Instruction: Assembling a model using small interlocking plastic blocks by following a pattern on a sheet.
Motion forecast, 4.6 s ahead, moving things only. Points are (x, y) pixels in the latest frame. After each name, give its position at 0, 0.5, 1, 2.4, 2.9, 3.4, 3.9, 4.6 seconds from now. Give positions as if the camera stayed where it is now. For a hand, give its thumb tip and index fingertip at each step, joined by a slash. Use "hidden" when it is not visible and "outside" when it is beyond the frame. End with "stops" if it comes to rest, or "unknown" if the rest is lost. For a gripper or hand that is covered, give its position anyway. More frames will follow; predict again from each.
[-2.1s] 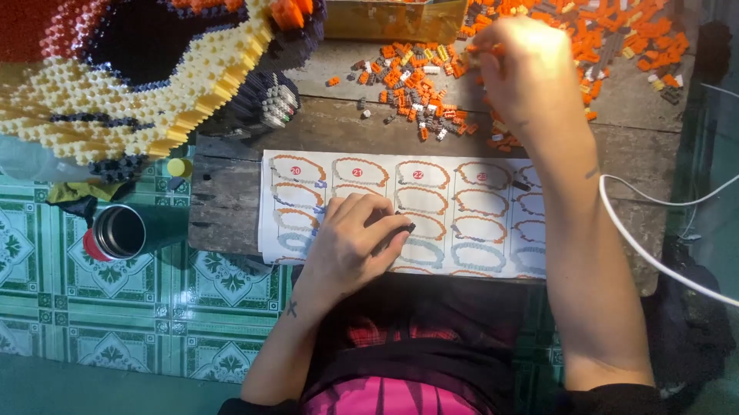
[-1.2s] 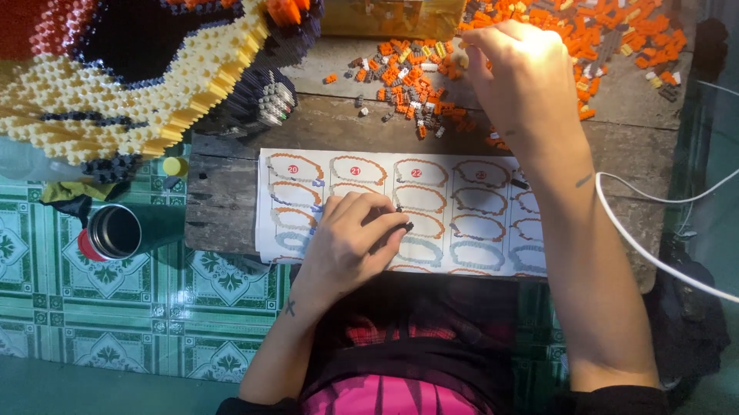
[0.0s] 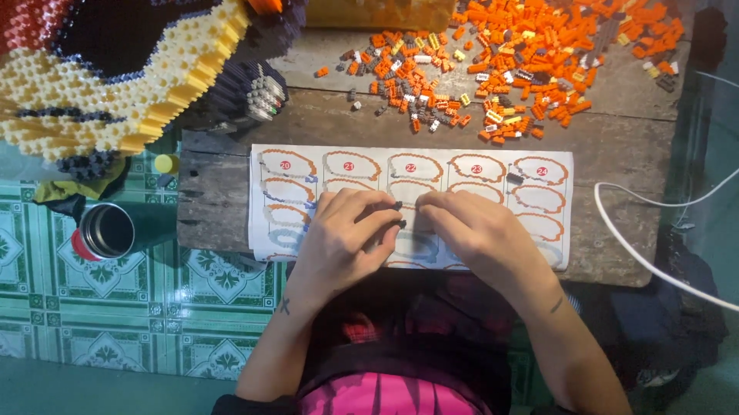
right hand: (425, 212)/(419, 208) (416, 230)/(416, 226) (417, 227)/(411, 222) (438, 211)/(431, 202) (431, 212)/(426, 206) (420, 221)/(419, 218) (421, 220)/(419, 218) (415, 225)/(415, 217)

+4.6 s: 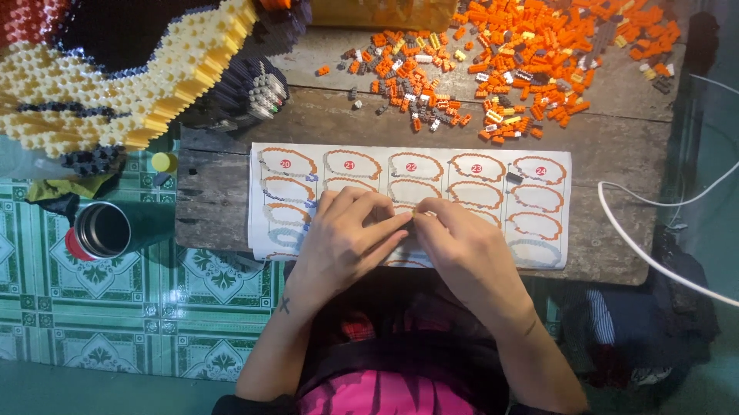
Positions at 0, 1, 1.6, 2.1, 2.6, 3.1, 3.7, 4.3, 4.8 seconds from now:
right hand: (414, 223)/(414, 215) (506, 100)/(503, 97) (449, 205)/(440, 203) (439, 212)/(434, 210) (423, 222)/(420, 218) (419, 221)/(418, 213) (434, 211)/(423, 204) (492, 117)/(492, 115) (497, 116)/(499, 118)

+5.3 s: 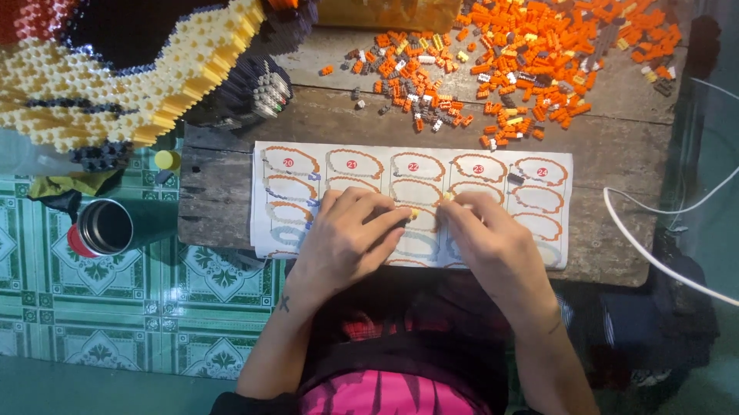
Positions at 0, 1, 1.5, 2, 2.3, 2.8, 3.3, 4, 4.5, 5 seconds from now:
small yellow block: (447, 197) (419, 214) (420, 214) (416, 211) (424, 207) (423, 207) (423, 208) (419, 207) stops
small yellow block: hidden hidden hidden hidden hidden hidden hidden hidden (448, 175) (434, 190)
right hand: (456, 210)/(443, 205) (426, 221)/(423, 218) (428, 221)/(423, 217) (426, 216)/(418, 216) (430, 221)/(417, 214) (443, 210)/(433, 199) (440, 46)/(450, 42) (453, 49)/(451, 43) (433, 186)/(439, 178) (446, 196)/(440, 199)

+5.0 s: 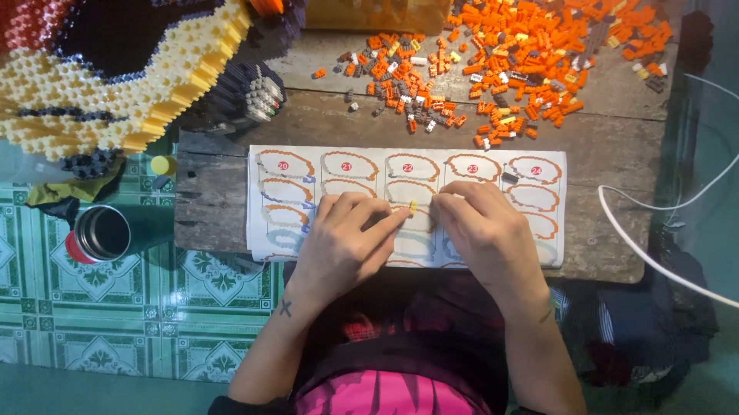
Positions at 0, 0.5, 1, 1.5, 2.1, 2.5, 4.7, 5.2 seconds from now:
small black and yellow block assembly: (410, 211) (411, 212) (410, 212) (408, 210) (401, 216) (391, 220) (390, 209) (390, 209)
small yellow block: (429, 190) (416, 205) (415, 205) (413, 206) (411, 209) hidden (416, 195) (416, 195)
left hand: (397, 227)/(406, 213) (397, 226)/(407, 214) (396, 227)/(406, 214) (397, 226)/(405, 212) (396, 229)/(401, 205) (173, 179)/(42, 199) (145, 174)/(113, 159) unknown
right hand: (442, 196)/(435, 200) (428, 204)/(422, 206) (421, 208)/(418, 204) (421, 212)/(415, 205) (422, 218)/(418, 205) (420, 225)/(422, 214) outside outside

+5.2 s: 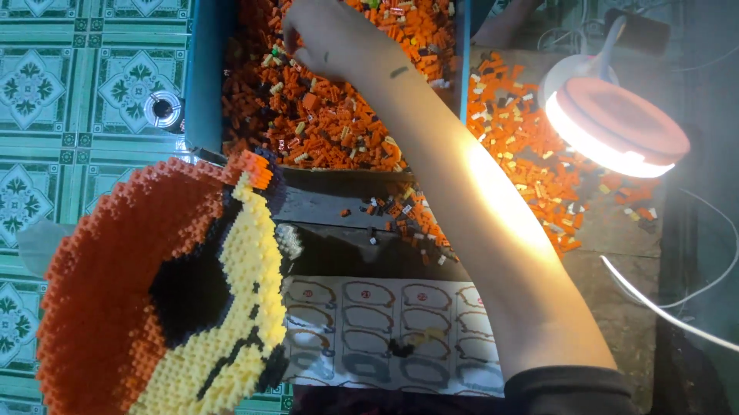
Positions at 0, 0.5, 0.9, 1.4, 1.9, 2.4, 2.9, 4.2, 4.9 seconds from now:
handful of pale yellow blocks: hidden hidden (304, 5) hidden hidden hidden hidden (410, 102) (429, 63)
right hand: (299, 51)/(297, 48) (309, 50)/(309, 58) outside/(293, 19) (299, 78)/(276, 78) (296, 33)/(314, 56) (341, 108)/(342, 115) (358, 114)/(354, 115) (392, 124)/(397, 123) (429, 34)/(422, 57)

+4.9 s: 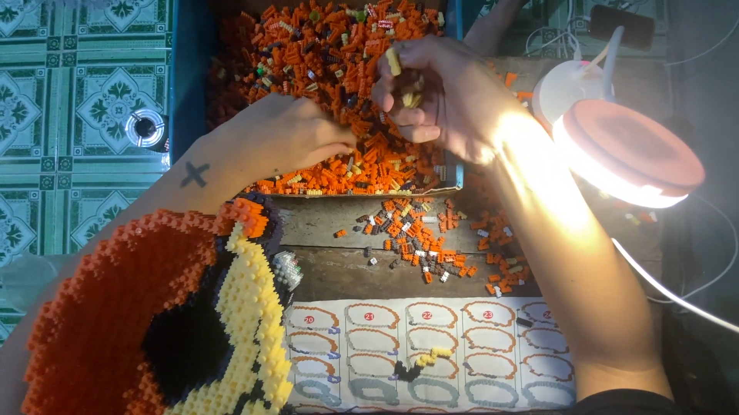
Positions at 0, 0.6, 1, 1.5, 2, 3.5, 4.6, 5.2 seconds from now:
handful of pale yellow blocks: (403, 83) (399, 78) (396, 74) hidden hidden (348, 14) hidden hidden
left hand: (343, 147)/(347, 144) (341, 99)/(339, 84) (331, 80)/(323, 70) (303, 89)/(297, 76) (285, 40)/(281, 46) (262, 84)/(264, 72) (224, 62)/(214, 63) (219, 63)/(213, 60)
right hand: (401, 55)/(395, 78) (346, 95)/(337, 102) (350, 66)/(342, 83) (325, 59)/(339, 56) (333, 52)/(340, 53) outside/(337, 31) outside/(339, 42) outside/(343, 47)

